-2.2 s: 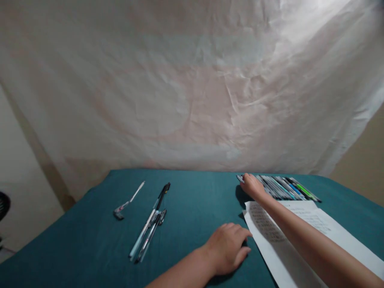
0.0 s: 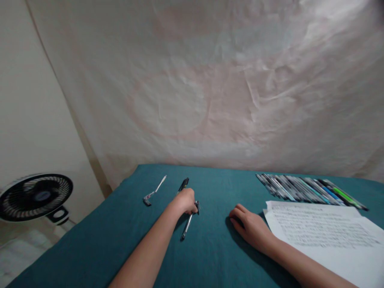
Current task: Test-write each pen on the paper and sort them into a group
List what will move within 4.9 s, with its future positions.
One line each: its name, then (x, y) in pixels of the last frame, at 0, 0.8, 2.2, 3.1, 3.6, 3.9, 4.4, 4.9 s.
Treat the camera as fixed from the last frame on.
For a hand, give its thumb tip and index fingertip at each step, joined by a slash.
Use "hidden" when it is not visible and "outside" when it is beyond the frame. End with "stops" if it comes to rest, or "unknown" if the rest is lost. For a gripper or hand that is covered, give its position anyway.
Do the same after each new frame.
clear pen with black grip: (187, 226) (220, 222) (218, 197) (231, 194) (232, 195) (230, 194) (224, 197) (225, 197)
black pen cap: (197, 207) hidden (239, 201) stops
thin black ink refill: hidden hidden (235, 207) (262, 179) (260, 181) (247, 183) hidden hidden
left hand: (196, 213)/(195, 212) (223, 207)/(224, 206) (221, 186)/(221, 183) (241, 196)/(243, 191) (243, 199)/(245, 193) (240, 195)/(241, 191) (231, 190)/(232, 188) (232, 191)/(232, 188)
right hand: (236, 219)/(232, 220) (232, 216)/(224, 203) (249, 231)/(241, 225) (259, 182)/(259, 182) (258, 183)/(257, 184) (246, 194)/(242, 192) (235, 212)/(228, 207) (239, 214)/(234, 215)

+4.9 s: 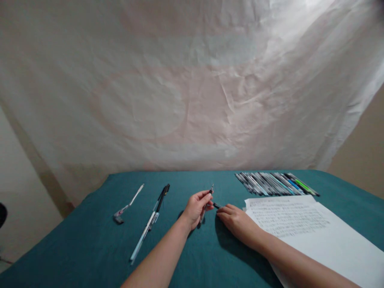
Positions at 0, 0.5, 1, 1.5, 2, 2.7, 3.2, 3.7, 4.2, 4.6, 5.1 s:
clear pen with black grip: (206, 203) (210, 207) (216, 205) (217, 206) (218, 207) (217, 208) (218, 208) (218, 207) (222, 208) (270, 190) (350, 223)
left hand: (213, 196)/(213, 193) (218, 200)/(219, 198) (224, 207)/(225, 204) (227, 210)/(227, 206) (227, 212)/(229, 208) (227, 211)/(230, 208) (227, 211)/(229, 206) (226, 210)/(229, 205) (225, 211)/(226, 201) (259, 250)/(264, 234) (269, 265)/(273, 244)
right hand: (221, 219)/(217, 221) (227, 206)/(224, 205) (233, 195)/(232, 195) (232, 203)/(229, 200) (230, 201)/(226, 201) (231, 205)/(230, 207) (232, 208)/(231, 205) (233, 205)/(233, 210) (228, 208)/(230, 209) (260, 196)/(259, 196) (323, 219)/(322, 222)

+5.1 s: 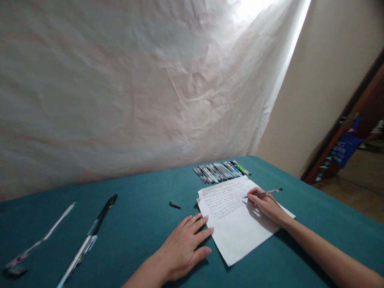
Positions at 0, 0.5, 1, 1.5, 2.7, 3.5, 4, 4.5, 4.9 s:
clear pen with black grip: (263, 194) (267, 191) (266, 192) (266, 192) (239, 199) (203, 205) (203, 208) stops
black pen cap: (175, 206) (175, 206) (175, 206) (175, 206) (176, 209) (173, 210) (177, 216) (186, 216) (188, 215)
right hand: (250, 195)/(250, 198) (253, 196)/(256, 200) (253, 196)/(256, 201) (253, 197)/(256, 201) (225, 204)/(223, 203) (197, 201)/(196, 207) (195, 204)/(196, 212) stops

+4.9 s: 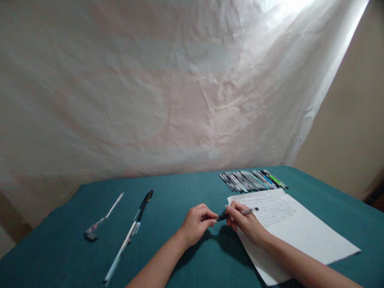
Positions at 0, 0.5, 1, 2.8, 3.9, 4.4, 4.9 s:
clear pen with black grip: (238, 214) (227, 200) (223, 205) (223, 184) stops
black pen cap: (220, 218) (214, 205) (209, 205) hidden hidden hidden hidden
pale blue and white pen: (119, 254) (119, 254) (119, 254) (119, 254) (148, 253) (196, 225) (194, 214)
left hand: (215, 223)/(218, 220) (209, 210)/(211, 209) (204, 206)/(204, 204) (227, 233)/(235, 226) (155, 241)/(163, 230) (199, 217)/(204, 213) (199, 218)/(202, 206)
right hand: (228, 208)/(230, 217) (235, 197)/(234, 203) (234, 205)/(232, 208) unknown

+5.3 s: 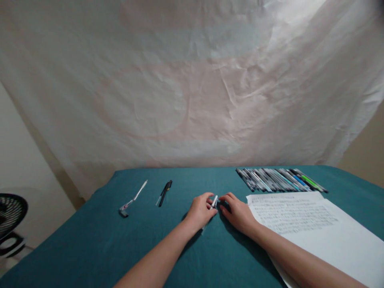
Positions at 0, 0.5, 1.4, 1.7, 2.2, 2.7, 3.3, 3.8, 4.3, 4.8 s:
pale blue and white pen: (211, 206) (211, 204) (206, 196) (205, 196) (204, 195) (206, 195) (206, 195) (205, 196) (207, 200) (209, 202)
thin ink refill with clear end: (205, 228) (205, 228) (215, 217) (226, 186) (226, 187) (219, 188) hidden hidden hidden hidden
left hand: (215, 212)/(215, 196) (212, 207)/(217, 201) (212, 198)/(214, 196) (209, 196)/(213, 193) (208, 195)/(213, 192) (211, 195)/(216, 193) (209, 195)/(213, 192) (210, 195)/(214, 194) (212, 199)/(217, 197) (214, 202)/(219, 199)
right hand: (223, 206)/(220, 202) (223, 208)/(218, 205) (225, 211)/(223, 213) (239, 189)/(233, 188) (240, 189)/(235, 189) (227, 203)/(217, 198) (217, 219)/(218, 220) (223, 210)/(220, 212) (229, 196)/(227, 196) (227, 199)/(225, 198)

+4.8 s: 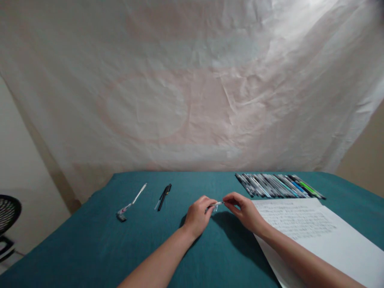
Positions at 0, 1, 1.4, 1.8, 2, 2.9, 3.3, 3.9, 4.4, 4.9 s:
pale blue and white pen: (209, 207) (212, 206) (212, 207) (213, 208) (213, 208) (212, 207) (219, 206) (279, 187) (357, 226) (364, 227)
left hand: (214, 207)/(219, 204) (216, 208)/(221, 205) (216, 209)/(222, 206) (216, 210)/(222, 207) (216, 209)/(222, 207) (216, 209)/(222, 208) (219, 212)/(220, 215) (255, 258)/(263, 240) (266, 278)/(276, 250) (269, 278)/(277, 252)
right hand: (227, 204)/(225, 203) (225, 207)/(223, 200) (226, 206)/(227, 213) (226, 206)/(227, 212) (226, 206)/(226, 212) (225, 209)/(225, 210) (223, 214)/(222, 213) (269, 192)/(268, 193) (329, 222)/(327, 224) (336, 225)/(339, 231)

